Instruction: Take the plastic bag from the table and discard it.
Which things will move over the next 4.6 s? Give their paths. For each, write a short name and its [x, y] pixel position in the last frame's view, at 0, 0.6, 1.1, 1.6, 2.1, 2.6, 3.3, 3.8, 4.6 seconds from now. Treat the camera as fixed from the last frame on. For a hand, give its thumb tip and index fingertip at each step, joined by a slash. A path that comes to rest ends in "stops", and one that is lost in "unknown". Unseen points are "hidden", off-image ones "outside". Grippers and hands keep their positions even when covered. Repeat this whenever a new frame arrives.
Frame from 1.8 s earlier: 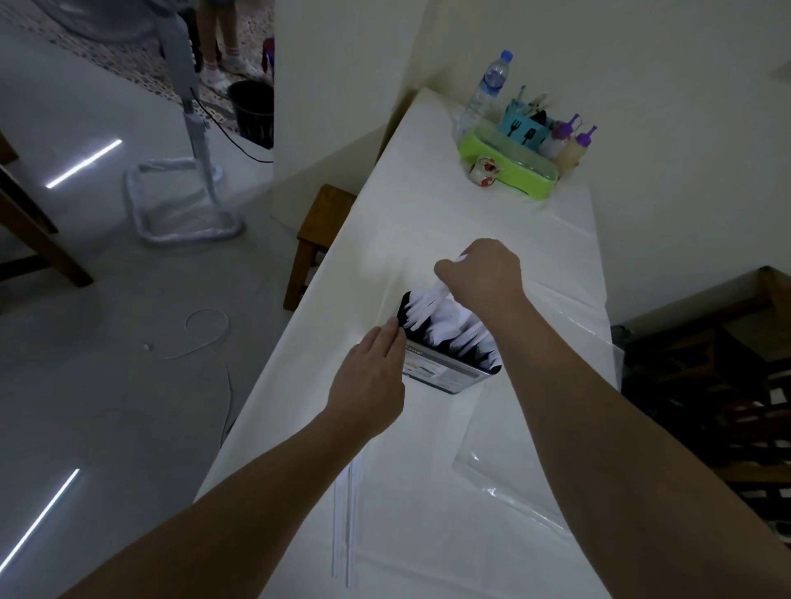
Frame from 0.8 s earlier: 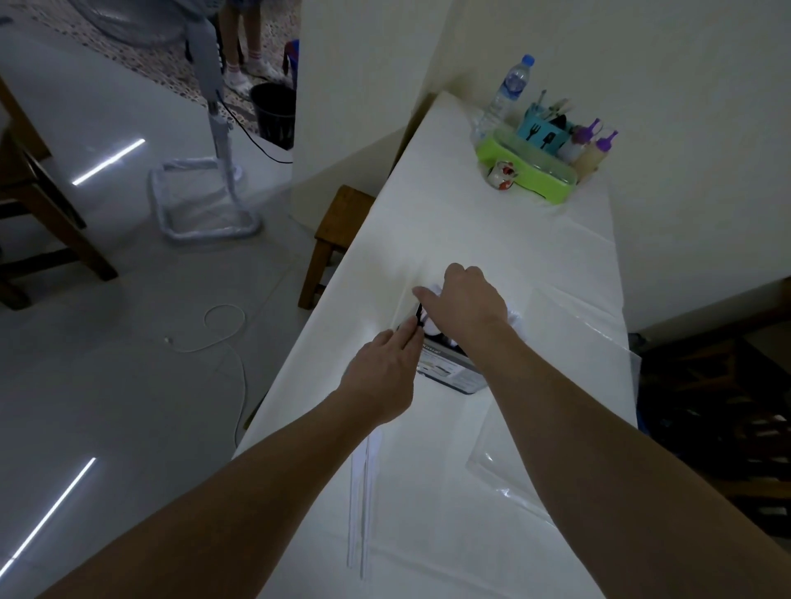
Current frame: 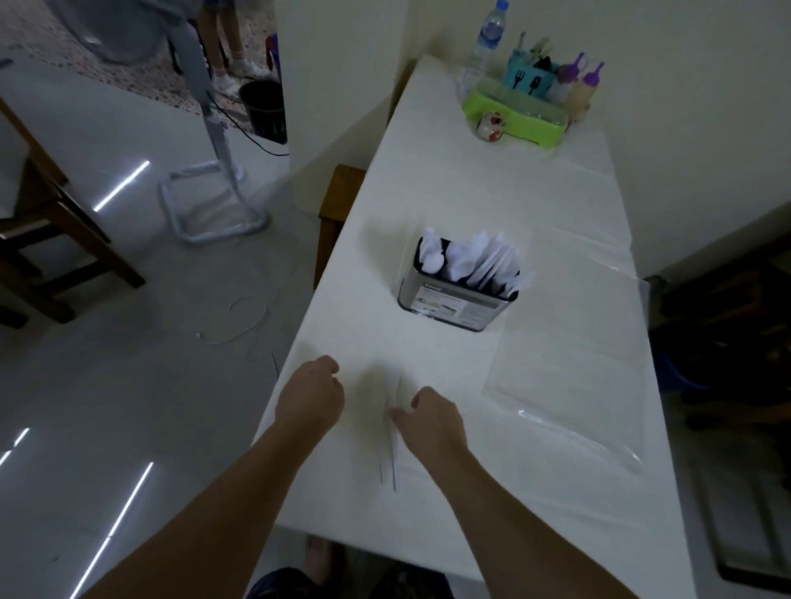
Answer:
white plastic fork: [394, 427] [393, 425] [414, 437] [427, 428] [437, 396] [453, 375] [486, 326] [489, 323] [531, 241]
white plastic fork: [382, 426] [382, 426] [377, 432] [410, 412] [433, 393] [450, 374] [482, 327] [486, 324] [530, 244]
left hand: [328, 374]/[333, 361] [354, 431]/[358, 444] [385, 433]/[371, 437] [415, 426]/[420, 432] [435, 389]/[435, 409] [442, 379]/[452, 394] [477, 327]/[472, 358] [490, 341]/[475, 342] [447, 316]/[453, 288]
right hand: [394, 409]/[414, 407] [389, 458]/[389, 463] [402, 473]/[405, 492] [420, 456]/[416, 476] [433, 413]/[440, 436] [468, 356]/[463, 346] [485, 320]/[490, 291] [509, 309]/[506, 306] [560, 230]/[557, 226]

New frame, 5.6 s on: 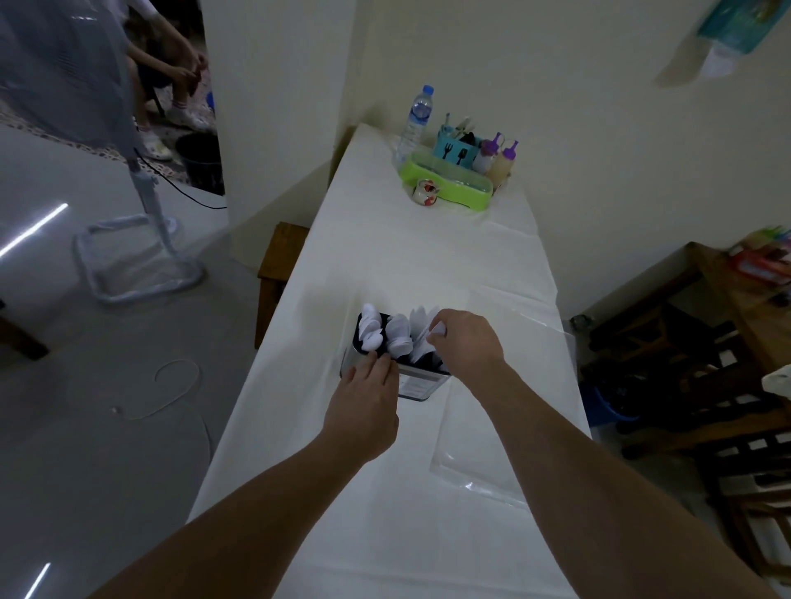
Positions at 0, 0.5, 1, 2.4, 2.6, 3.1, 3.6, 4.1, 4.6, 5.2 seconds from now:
clear plastic zip bag: [512, 390] [512, 390] [512, 390] [512, 390] [512, 390] [512, 390] [512, 390] [513, 441] [498, 428] [500, 437]
left hand: [385, 408]/[388, 363] [389, 403]/[392, 356] [389, 402]/[393, 356] [430, 438]/[452, 411] [411, 442]/[440, 411] [442, 414]/[469, 390] [466, 421]/[456, 420] [470, 439]/[462, 452] [449, 420]/[448, 435] [457, 423]/[450, 419]
right hand: [439, 333]/[434, 333] [432, 336]/[432, 330] [429, 340]/[434, 319] [586, 484]/[581, 453] [600, 485]/[584, 449] [593, 472]/[574, 445] [603, 488]/[578, 461] [572, 513]/[573, 494] [578, 504]/[576, 525] [587, 519]/[577, 518]

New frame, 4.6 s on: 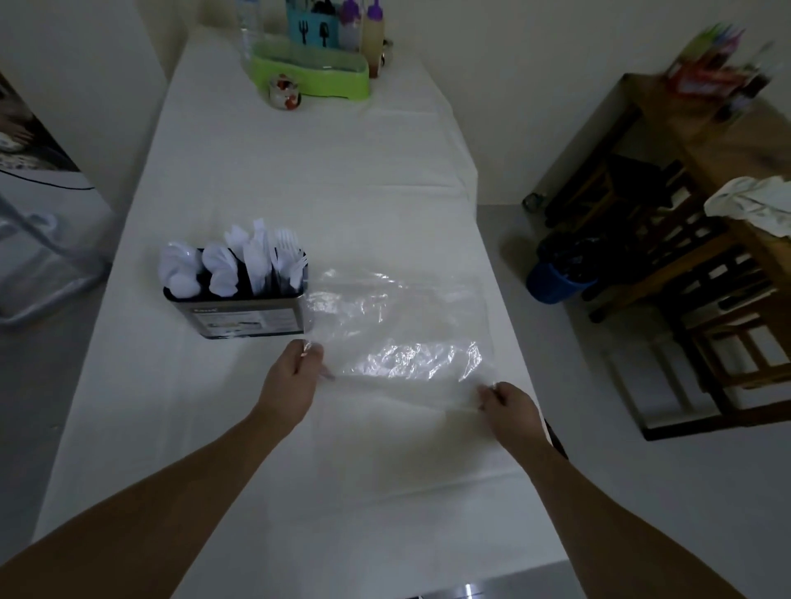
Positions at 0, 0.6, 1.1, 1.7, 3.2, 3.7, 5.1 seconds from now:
clear plastic zip bag: [398, 336] [408, 344] [403, 359] [399, 398] [584, 442] [555, 470] [544, 468]
left hand: [316, 346]/[322, 362] [337, 345]/[332, 343] [328, 375]/[302, 360] [317, 401]/[307, 375] [561, 429]/[551, 417] [539, 470]/[527, 450] [534, 477]/[528, 461]
right hand: [484, 388]/[486, 408] [498, 399]/[490, 401] [485, 400]/[489, 420] [493, 450]/[486, 453] [640, 494]/[637, 484] [595, 512]/[588, 504] [555, 489]/[557, 497]

